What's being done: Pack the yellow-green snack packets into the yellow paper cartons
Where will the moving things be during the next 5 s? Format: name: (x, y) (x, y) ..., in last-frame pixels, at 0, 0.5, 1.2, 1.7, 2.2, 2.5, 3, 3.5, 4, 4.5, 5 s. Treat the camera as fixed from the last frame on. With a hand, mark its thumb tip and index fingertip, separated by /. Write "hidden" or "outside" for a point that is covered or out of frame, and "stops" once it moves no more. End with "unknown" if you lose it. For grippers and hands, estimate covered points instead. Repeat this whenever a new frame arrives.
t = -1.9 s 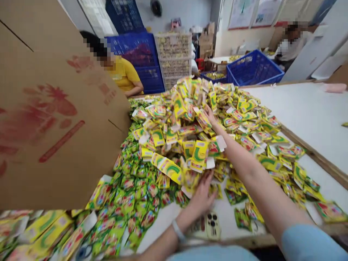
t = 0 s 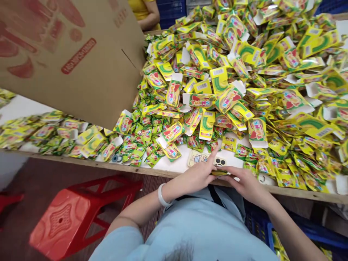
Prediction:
yellow paper carton: (172, 133) (180, 142) (216, 162) (218, 176) (218, 187) (224, 190) outside outside hidden hidden hidden
yellow paper carton: (171, 151) (171, 151) (171, 151) (171, 151) (171, 151) (171, 151) (171, 151) (171, 151) (171, 151) (171, 151) (164, 148)
bunch of yellow-green snack packets: (219, 173) (203, 175) (262, 168) (231, 170) (231, 179) hidden hidden hidden hidden hidden hidden
bunch of yellow-green snack packets: hidden hidden hidden hidden hidden hidden hidden hidden (220, 150) (227, 154) (230, 150)
left hand: (219, 177)/(223, 151) (177, 151)/(177, 129) (228, 158)/(227, 158) (229, 193)/(222, 151) (232, 205)/(240, 171) (228, 211)/(235, 168) (215, 150)/(219, 144) (213, 145)/(210, 145) (214, 152)/(211, 153) (168, 144)/(157, 142) (173, 148)/(165, 138)
right hand: (224, 176)/(215, 170) (210, 178)/(201, 174) (249, 172)/(247, 166) (235, 173)/(233, 177) (237, 184)/(232, 182) (235, 203)/(229, 209) outside unknown

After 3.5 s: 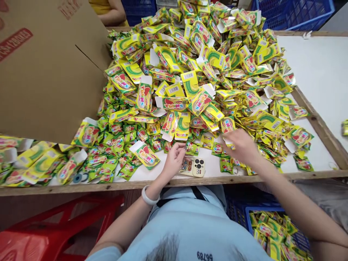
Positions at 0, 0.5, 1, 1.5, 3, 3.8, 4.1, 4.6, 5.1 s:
yellow paper carton: (146, 154) (146, 154) (146, 154) (138, 159) (312, 129) hidden hidden hidden hidden
yellow paper carton: (170, 124) (170, 124) (170, 124) (170, 124) (170, 124) (170, 124) (170, 124) (178, 130) (188, 137)
bunch of yellow-green snack packets: hidden (195, 152) (202, 155) (202, 151) hidden hidden hidden hidden hidden
bunch of yellow-green snack packets: hidden hidden hidden hidden (220, 151) (215, 153) (211, 159) (221, 163) (240, 146)
left hand: (189, 148)/(187, 147) (189, 155)/(187, 156) (143, 153)/(131, 153) (149, 157)/(139, 148) (218, 160)/(222, 151) (209, 158)/(203, 153) (205, 164)/(203, 164) (167, 130)/(179, 130) (194, 153)/(193, 144)

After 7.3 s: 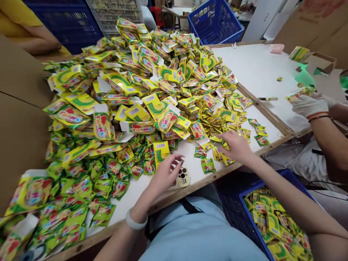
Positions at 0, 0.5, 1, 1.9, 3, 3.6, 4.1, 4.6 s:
yellow paper carton: (161, 154) (161, 154) (161, 154) (167, 165) (250, 112) hidden hidden hidden
bunch of yellow-green snack packets: (201, 152) (199, 152) (192, 157) (173, 153) hidden hidden hidden hidden
bunch of yellow-green snack packets: hidden hidden hidden hidden (206, 164) (197, 155) (189, 150) (173, 138)
left hand: (184, 163)/(186, 158) (198, 152)/(194, 151) (189, 163)/(181, 158) (184, 179)/(179, 172) (206, 169)/(208, 157) (201, 157)/(198, 148) (189, 143)/(192, 145) (170, 140)/(172, 138)
right hand: (222, 139)/(220, 132) (218, 143)/(218, 143) (196, 160)/(194, 156) (181, 155)/(178, 151) (252, 121)/(253, 115) (219, 146)/(216, 144) (203, 154)/(190, 153) (176, 138)/(172, 140)

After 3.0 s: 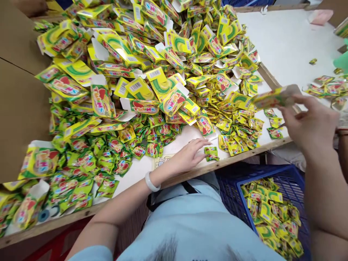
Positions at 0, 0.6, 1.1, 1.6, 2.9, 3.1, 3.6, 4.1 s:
yellow paper carton: (174, 101) (174, 101) (174, 101) (174, 101) (174, 101) (169, 99) (162, 116) (163, 127)
bunch of yellow-green snack packets: (211, 153) (201, 142) (194, 137) (177, 121) (199, 130) (201, 144) (178, 126) (177, 129)
left hand: (210, 158)/(214, 146) (205, 144)/(203, 135) (195, 129)/(197, 131) (173, 123)/(176, 121) (174, 119)/(178, 116) (176, 111)/(175, 95) (162, 123)/(157, 109) (172, 139)/(178, 128)
right hand: (273, 110)/(276, 102) (226, 135)/(223, 132) (208, 142)/(194, 139) (180, 122)/(175, 124) (196, 135)/(194, 133) (210, 143)/(202, 143) (175, 127)/(176, 124) (175, 131)/(175, 128)

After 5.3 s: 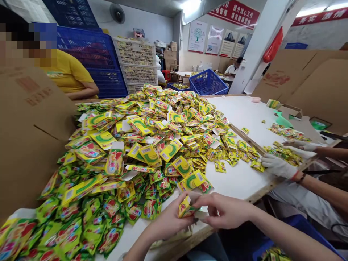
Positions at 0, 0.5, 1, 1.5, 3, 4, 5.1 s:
yellow paper carton: (186, 207) (245, 135) hidden hidden hidden hidden hidden
yellow paper carton: hidden (192, 204) (192, 204) (192, 204) (179, 208) (186, 207) hidden
bunch of yellow-green snack packets: hidden hidden (223, 167) (186, 187) (207, 187) (193, 193) hidden
left hand: (194, 221)/(197, 194) (168, 189)/(170, 183) (165, 191)/(172, 181) (177, 183)/(173, 189) (181, 197)/(178, 193) (200, 218)/(194, 190) (165, 194)/(169, 186)
right hand: (198, 224)/(188, 219) (247, 142)/(250, 140) (225, 169)/(222, 164) (195, 196)/(187, 192) (207, 188)/(207, 187) (195, 192)/(196, 197) (207, 161)/(207, 162)

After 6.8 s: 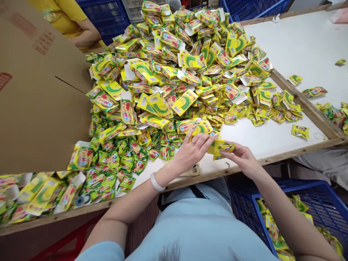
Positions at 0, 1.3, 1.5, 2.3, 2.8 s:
yellow paper carton: (211, 139) (186, 148) (185, 159) (194, 164) (197, 168)
bunch of yellow-green snack packets: (221, 149) (209, 132) (205, 142) (203, 160) hidden
left hand: (202, 147)/(215, 137) (201, 166)/(196, 164) (201, 170)/(195, 167) (204, 180)/(206, 162) (209, 186)/(207, 176)
right hand: (224, 153)/(221, 145) (205, 139)/(208, 137) (207, 141)/(213, 139) (203, 158)/(202, 159) (214, 164)/(212, 165)

